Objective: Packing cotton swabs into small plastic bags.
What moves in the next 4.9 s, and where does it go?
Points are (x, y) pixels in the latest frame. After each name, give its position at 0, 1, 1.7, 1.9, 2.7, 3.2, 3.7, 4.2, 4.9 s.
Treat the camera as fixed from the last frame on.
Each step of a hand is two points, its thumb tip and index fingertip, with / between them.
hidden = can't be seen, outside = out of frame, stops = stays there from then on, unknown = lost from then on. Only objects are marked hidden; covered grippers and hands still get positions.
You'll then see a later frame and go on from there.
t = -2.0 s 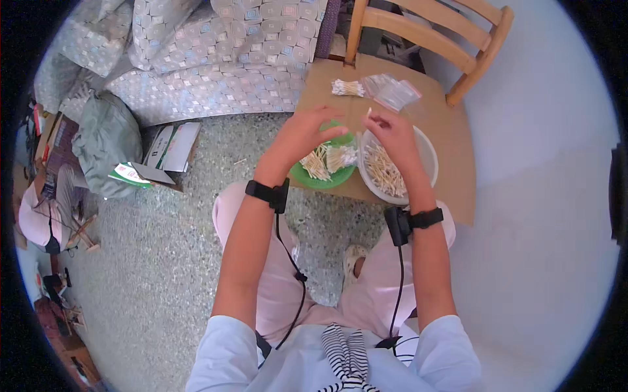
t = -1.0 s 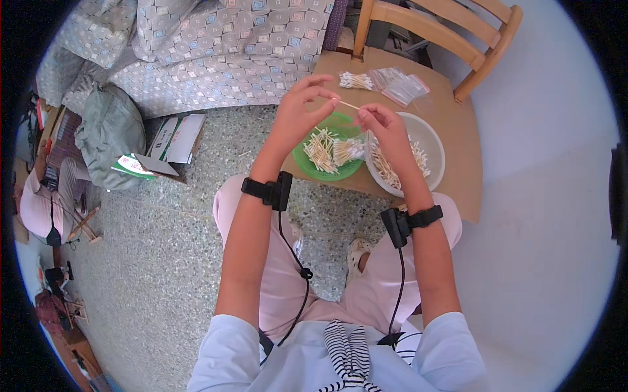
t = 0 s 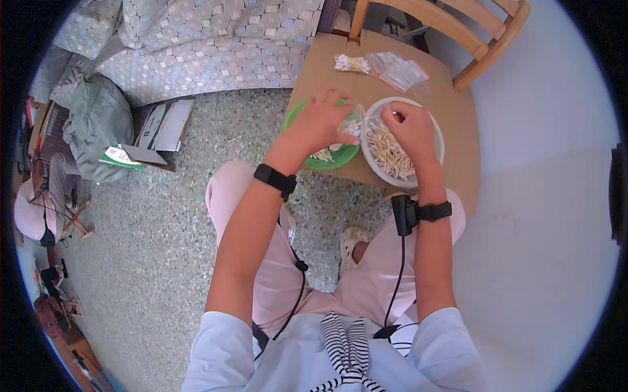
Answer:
clear plastic bag of cotton swabs: (350, 125) (358, 109) (374, 86) (362, 94) (359, 90) (358, 96) (354, 88) (358, 96) (359, 100)
left hand: (351, 138)/(352, 109) (356, 118)/(353, 96) (363, 94)/(355, 75) (362, 100)/(358, 79) (353, 99)/(349, 81) (357, 97)/(354, 74) (340, 75)/(348, 67) (344, 81)/(347, 76) (348, 88)/(352, 83)
right hand: (385, 110)/(393, 119) (371, 99)/(366, 87) (357, 106)/(362, 92) (355, 112)/(357, 101) (365, 97)/(368, 86) (364, 98)/(358, 92) (339, 111)/(334, 103) (350, 102)/(345, 96) (367, 88)/(353, 82)

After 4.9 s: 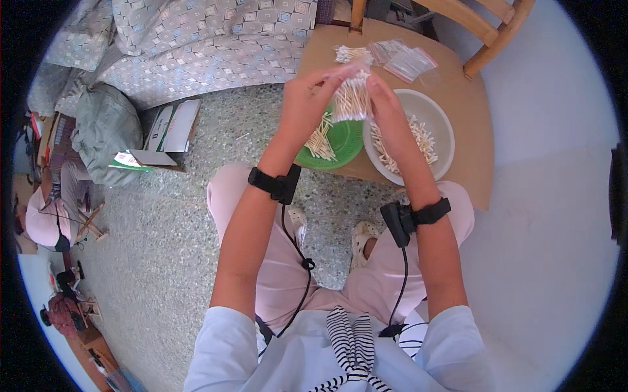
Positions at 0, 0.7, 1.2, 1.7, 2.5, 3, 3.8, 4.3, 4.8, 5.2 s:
clear plastic bag of cotton swabs: (352, 96) (343, 95) (328, 82) (331, 96) (369, 101) (381, 104) (326, 90) (348, 124) stops
wooden cotton swab: hidden hidden hidden hidden hidden hidden hidden hidden (375, 86) (349, 85)
left hand: (345, 81)/(350, 75) (353, 91)/(352, 74) (316, 62)/(313, 55) (324, 75)/(335, 73) (359, 90)/(363, 76) (370, 108)/(376, 79) (330, 92)/(330, 72) (352, 112)/(348, 80) (348, 96)/(352, 90) (336, 86)/(337, 86)
right hand: (366, 80)/(352, 75) (333, 120)/(331, 110) (357, 86)/(336, 82) (340, 95)/(337, 77) (392, 94)/(367, 77) (395, 94)/(371, 78) (431, 80)/(412, 71) (390, 139)/(386, 128) (385, 84)/(381, 79) (367, 96)/(364, 88)

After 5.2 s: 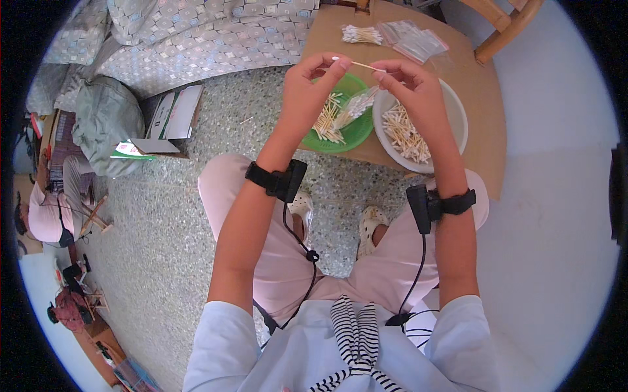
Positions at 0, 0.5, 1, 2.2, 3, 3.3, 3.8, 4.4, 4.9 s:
clear plastic bag of cotton swabs: (355, 107) (355, 107) (367, 106) (368, 106) (359, 112) (362, 107) (358, 110) (359, 114) (357, 75)
wooden cotton swab: (359, 65) (375, 48) (390, 88) (375, 89) hidden hidden hidden hidden hidden
left hand: (345, 66)/(346, 66) (359, 78)/(359, 62) (373, 105)/(356, 105) (367, 105)/(362, 102) (359, 99)/(353, 98) (361, 98)/(353, 96) (350, 77)/(351, 89) (360, 130)/(372, 100) (361, 81)/(352, 56)
right hand: (379, 77)/(375, 68) (405, 56)/(398, 49) (407, 88)/(404, 81) (383, 88)/(382, 84) (384, 99)/(376, 91) (388, 103)/(378, 96) (410, 123)/(403, 109) (399, 105)/(401, 103) (356, 105)/(366, 83)

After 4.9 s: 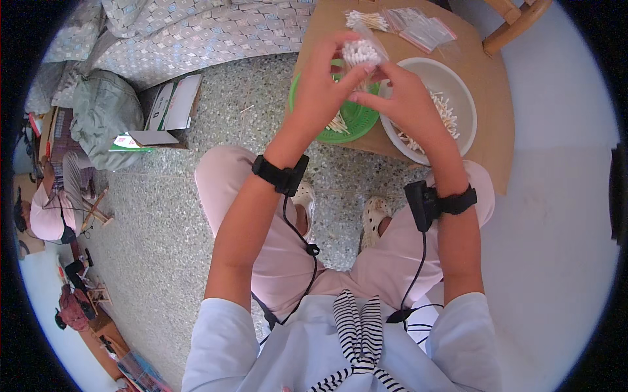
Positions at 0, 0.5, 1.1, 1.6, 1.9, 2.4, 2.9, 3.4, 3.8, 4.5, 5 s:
clear plastic bag of cotton swabs: (361, 61) (372, 63) (368, 57) (377, 60) (381, 58) (370, 62) (364, 98) (371, 92) (367, 95) stops
wooden cotton swab: hidden hidden hidden hidden hidden hidden hidden hidden (418, 59) (368, 50) (386, 54)
left hand: (366, 67)/(356, 42) (371, 78)/(370, 49) (370, 75)/(362, 40) (360, 61)/(355, 52) (364, 64)/(356, 43) (358, 61)/(357, 49) (376, 101)/(368, 72) (382, 105)/(381, 78) (387, 98)/(390, 64) (355, 53)/(356, 50) (366, 64)/(365, 51)
right hand: (360, 92)/(371, 70) (359, 94)/(365, 66) (359, 88)/(363, 52) (369, 67)/(369, 53) (376, 62)/(377, 57) (390, 67)/(386, 38) (409, 85)/(409, 75) (418, 96)/(417, 87) (419, 55)/(418, 40) (395, 62)/(394, 58) (417, 51)/(408, 42)

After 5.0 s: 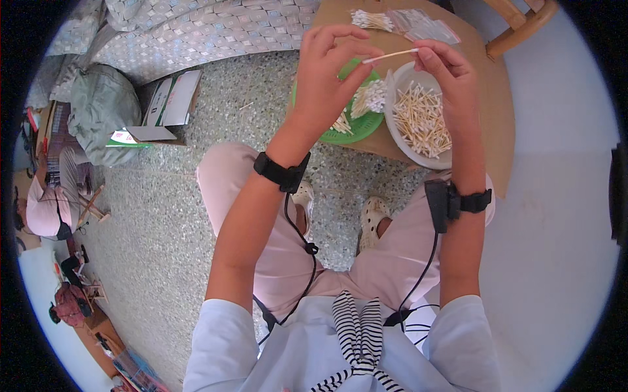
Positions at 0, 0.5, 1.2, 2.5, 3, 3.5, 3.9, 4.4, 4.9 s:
wooden cotton swab: (391, 55) (407, 86) hidden hidden hidden hidden hidden hidden hidden
wooden cotton swab: hidden hidden hidden (400, 70) (392, 74) (375, 61) (396, 62) (380, 56) (399, 55)
left hand: (370, 64)/(369, 51) (378, 118)/(382, 68) (373, 116)/(375, 84) (373, 87)/(373, 53) (376, 82)/(372, 72) (364, 66)/(357, 56) (373, 73)/(370, 62) (362, 64)/(358, 52) (361, 70)/(360, 40)
right hand: (422, 53)/(413, 44) (429, 82)/(427, 79) (388, 96)/(386, 91) (408, 91)/(410, 97) (392, 84)/(395, 80) (390, 76)/(390, 70) (402, 62)/(398, 57) (396, 68)/(394, 63) (409, 63)/(407, 56)

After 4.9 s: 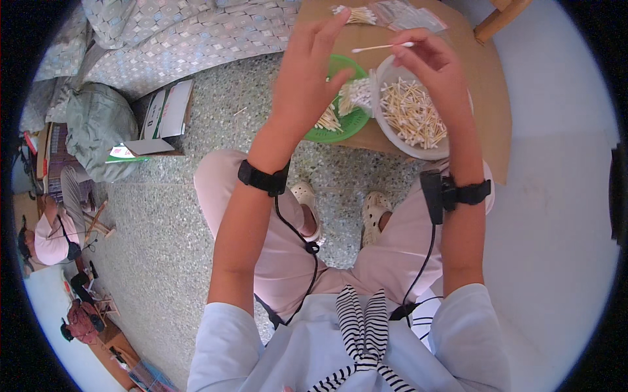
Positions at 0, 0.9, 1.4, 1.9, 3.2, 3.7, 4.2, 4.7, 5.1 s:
clear plastic bag of cotton swabs: (356, 95) (358, 89) (347, 81) (352, 83) (348, 81) (348, 81) (353, 81) (352, 75) (351, 75)
wooden cotton swab: (382, 47) (375, 77) hidden hidden hidden hidden hidden hidden hidden
left hand: (346, 66)/(340, 36) (363, 102)/(353, 78) (353, 89)/(348, 66) (352, 80)/(350, 58) (346, 59)/(342, 56) (346, 59)/(343, 58) (351, 63)/(347, 59) (353, 63)/(350, 54) (349, 58)/(346, 54)
right hand: (392, 54)/(391, 47) (379, 79)/(382, 75) (361, 82)/(364, 78) (365, 62)/(369, 62) (365, 61)/(371, 54) (363, 67)/(367, 62) (363, 67)/(365, 60) stops

